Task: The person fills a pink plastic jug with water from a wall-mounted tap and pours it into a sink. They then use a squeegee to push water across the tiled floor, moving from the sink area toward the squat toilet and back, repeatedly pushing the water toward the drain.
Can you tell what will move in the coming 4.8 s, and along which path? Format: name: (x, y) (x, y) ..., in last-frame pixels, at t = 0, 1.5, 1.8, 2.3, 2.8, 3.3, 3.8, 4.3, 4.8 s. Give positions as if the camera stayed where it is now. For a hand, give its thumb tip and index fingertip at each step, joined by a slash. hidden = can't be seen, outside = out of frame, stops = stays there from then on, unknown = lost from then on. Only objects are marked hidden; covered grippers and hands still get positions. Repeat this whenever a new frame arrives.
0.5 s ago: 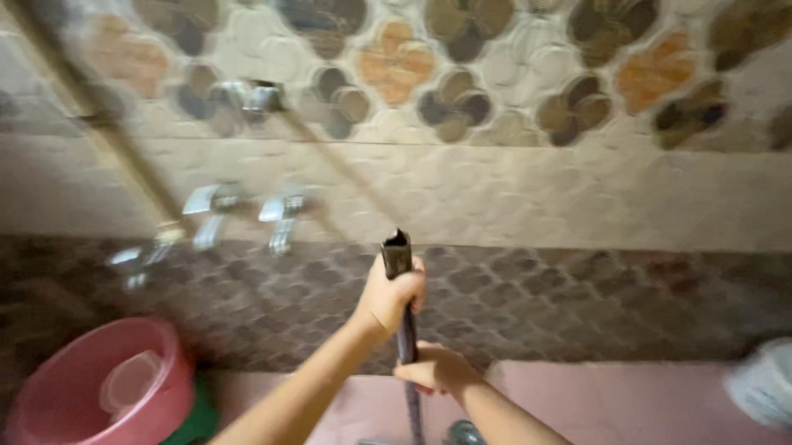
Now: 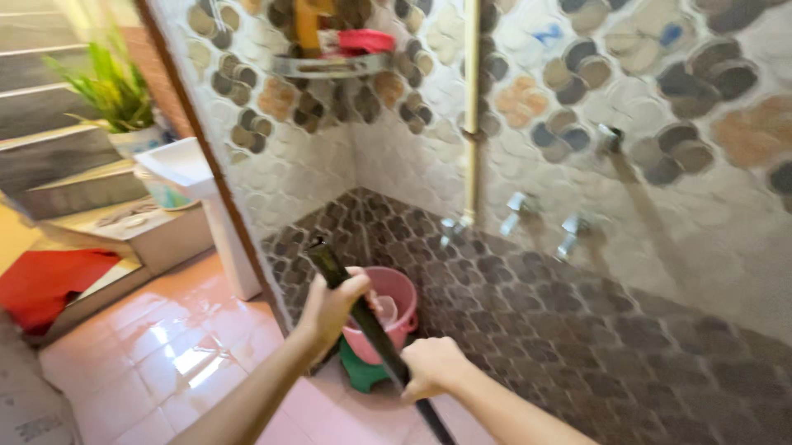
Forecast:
long black-handled floor squeegee: (385, 349) outside outside hidden hidden hidden hidden hidden hidden
white soap dish with soap: hidden (104, 193) (104, 193) (104, 193) (104, 193) (104, 193) (104, 193) (95, 200) (99, 155)
left hand: (368, 283)/(369, 293) outside outside (21, 221)/(33, 225) (78, 175)/(86, 178) (79, 215)/(84, 221) (104, 223)/(99, 228) (100, 239)/(101, 239) (107, 191)/(114, 190)
right hand: (415, 403)/(422, 379) outside outside (48, 202)/(42, 207) (88, 160)/(87, 164) (117, 190)/(119, 194) (148, 220)/(165, 222) (129, 225)/(133, 227) (140, 183)/(145, 179)

